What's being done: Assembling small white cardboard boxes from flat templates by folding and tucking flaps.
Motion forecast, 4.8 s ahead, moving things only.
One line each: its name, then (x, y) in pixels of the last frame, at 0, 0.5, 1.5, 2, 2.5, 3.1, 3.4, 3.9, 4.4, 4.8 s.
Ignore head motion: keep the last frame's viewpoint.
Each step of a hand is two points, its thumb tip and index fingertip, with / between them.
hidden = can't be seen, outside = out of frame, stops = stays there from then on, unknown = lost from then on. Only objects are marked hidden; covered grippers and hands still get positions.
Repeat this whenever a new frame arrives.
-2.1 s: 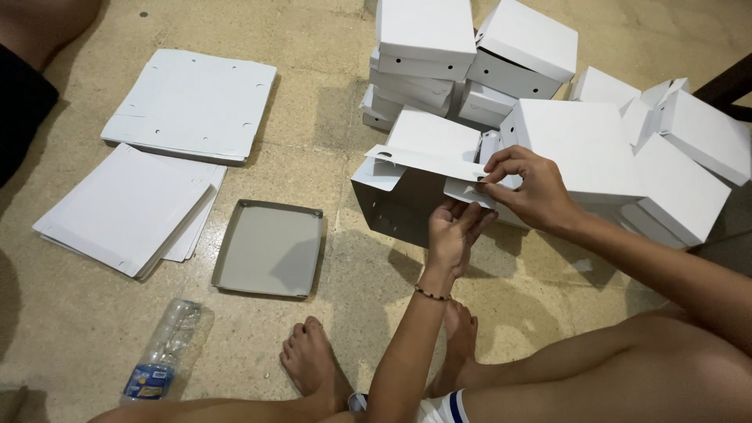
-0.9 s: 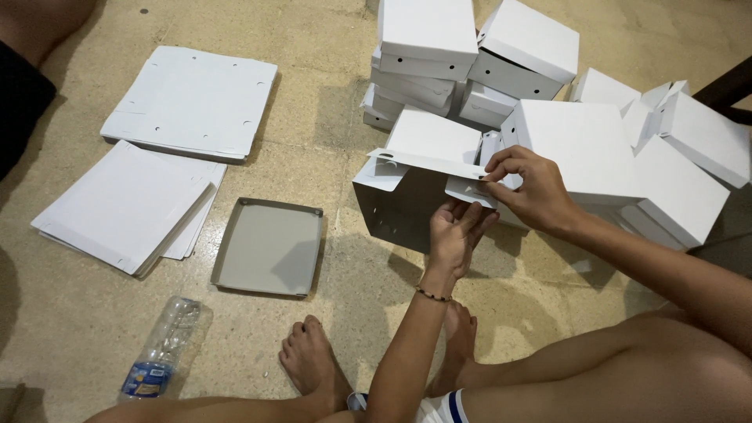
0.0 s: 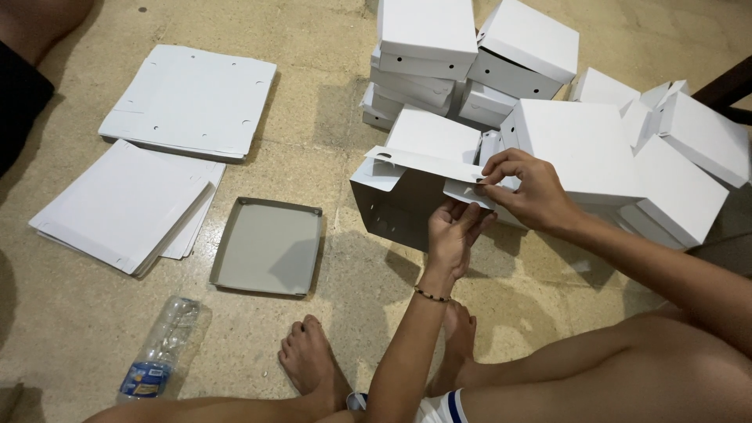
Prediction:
white cardboard box base with holes: (416, 197) (414, 200) (418, 218) (435, 202) (462, 222) (448, 218) (438, 209) (442, 210) (443, 197) (445, 208)
left hand: (477, 203)/(469, 191) (477, 205)/(467, 193) (466, 199)/(456, 192) (490, 213)/(473, 202) (546, 235)/(518, 212) (468, 194)/(445, 177) (472, 196)/(455, 179) (471, 199)/(456, 182) (470, 203)/(453, 180) (469, 207)/(450, 178)
right hand: (484, 191)/(484, 187) (486, 194)/(484, 191) (475, 208)/(472, 203) (471, 199)/(478, 197) (492, 185)/(480, 160) (477, 183)/(474, 172) (474, 182)/(475, 178) (479, 184)/(476, 180) (479, 192)/(478, 186) (479, 194)/(477, 189)

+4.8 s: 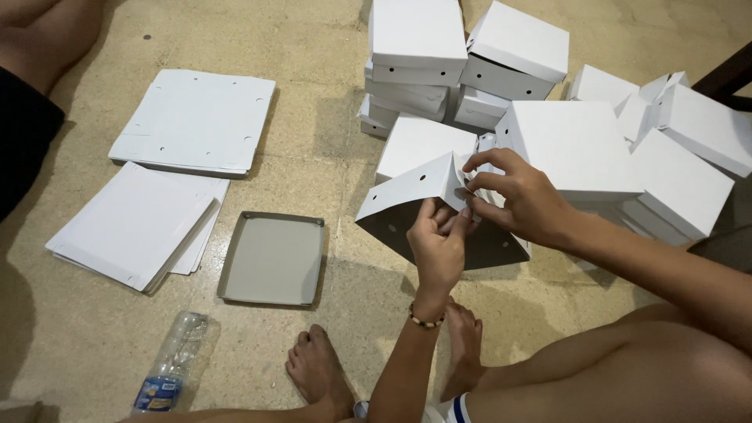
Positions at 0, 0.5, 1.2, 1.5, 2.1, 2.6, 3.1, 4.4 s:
white cardboard box base with holes: (442, 214) (444, 228) (437, 225) (431, 232) (416, 212) (398, 228) (348, 297) (366, 299)
shallow white box lid with grey inside: (273, 258) (273, 258) (273, 258) (273, 258) (273, 258) (273, 258) (273, 258) (249, 276)
left hand: (465, 212)/(445, 184) (465, 211)/(459, 196) (467, 214)/(457, 195) (466, 208)/(441, 189) (463, 203)/(459, 195) (457, 203)/(447, 196) (392, 277)/(398, 263) (273, 286)/(271, 282)
right hand: (474, 199)/(472, 193) (465, 199)/(469, 191) (468, 202)/(467, 196) (463, 192)/(463, 190) (465, 201)/(451, 198) (464, 208)/(454, 187) (457, 181)/(452, 164) (431, 185)/(422, 166)

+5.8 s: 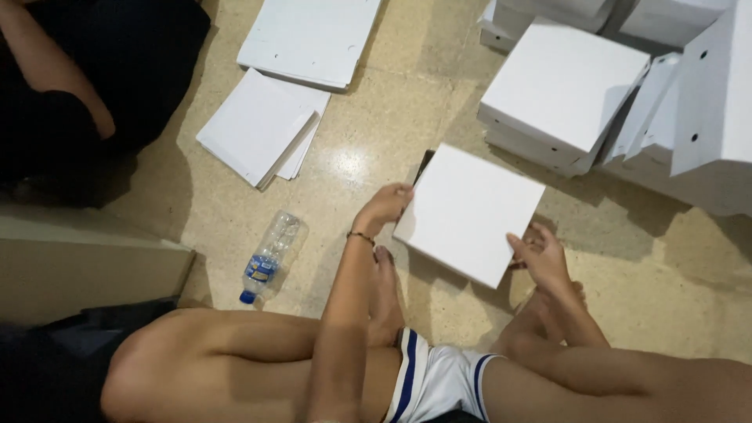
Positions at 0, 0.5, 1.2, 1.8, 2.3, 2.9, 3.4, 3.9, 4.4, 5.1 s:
white cardboard box base with holes: (449, 230) (449, 230) (449, 230) (449, 230) (506, 163) (553, 107) (549, 94) stops
shallow white box lid with grey inside: (470, 215) (457, 213) (462, 192) (469, 194) (461, 204) (572, 54) (543, 35) stops
white and grey cardboard lid template: (255, 127) (255, 127) (255, 127) (255, 127) (255, 127) (255, 127) (255, 127) (244, 106) (270, 60) (398, 156)
left hand: (415, 190)/(410, 192) (410, 201)/(398, 197) (412, 211)/(397, 216) (418, 215)/(405, 216) (420, 230)/(408, 208) (368, 178)/(353, 172) (290, 141)/(273, 124) (276, 118)/(280, 116) (258, 46)/(258, 41) (359, 150)/(351, 122)
right hand: (502, 238)/(530, 227) (498, 223)/(517, 219) (503, 241)/(509, 237) (501, 242)/(511, 237) (487, 246)/(509, 223) (596, 129)/(586, 127) (583, 249)/(568, 237) (596, 262)/(585, 250) (527, 222)/(515, 206) (444, 177)/(468, 159)

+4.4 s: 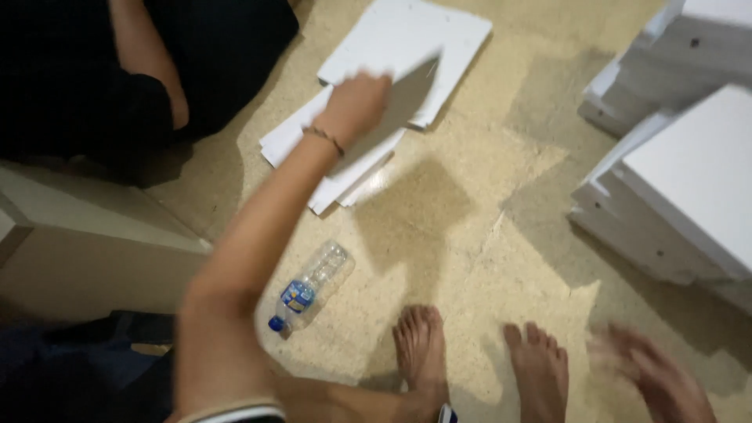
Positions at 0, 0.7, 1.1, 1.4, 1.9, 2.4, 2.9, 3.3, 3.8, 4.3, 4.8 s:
white and grey cardboard lid template: (382, 112) (474, 230) (475, 236) (476, 236) (474, 238) (466, 229) (468, 225) (467, 230) (464, 234) (470, 225) (479, 219)
left hand: (378, 99)/(379, 93) (436, 211)/(435, 180) (463, 211)/(447, 190) (464, 211)/(448, 191) (443, 204)/(440, 189) (440, 183)/(450, 169) (451, 184)/(467, 176) (439, 253)/(468, 228) (436, 260)/(465, 239) (486, 272)/(496, 258) (505, 261)/(508, 262)
right hand: (631, 358)/(613, 329) (522, 264)/(552, 250) (499, 247)/(518, 237) (492, 237)/(514, 234) (514, 235)/(528, 210) (504, 220)/(528, 198) (507, 218)/(517, 205) (457, 285)/(470, 246) (470, 276)/(483, 265) (512, 283)/(526, 267) (530, 278)/(528, 264)

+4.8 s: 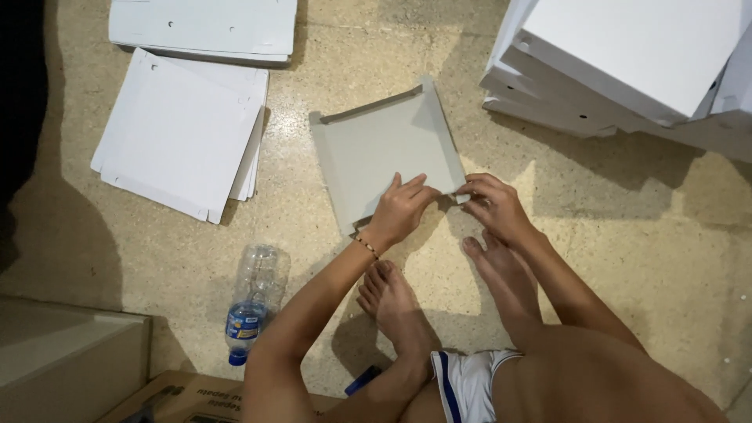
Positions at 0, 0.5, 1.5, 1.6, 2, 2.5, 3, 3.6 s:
white and grey cardboard lid template: (388, 157) (398, 153) (425, 145) (427, 144) (427, 144) (425, 144) (410, 165) (443, 191)
left hand: (434, 197)/(438, 195) (454, 196)/(453, 187) (481, 165)/(478, 160) (483, 168)/(479, 164) (485, 173)/(485, 166) (484, 175)/(490, 171) (488, 193)/(485, 190) (493, 213)/(486, 190)
right hand: (465, 202)/(458, 188) (465, 185)/(488, 176) (492, 167)/(497, 164) (495, 169)/(499, 165) (497, 171)/(503, 166) (491, 170)/(497, 167) (520, 156)/(505, 150) (501, 140)/(516, 115)

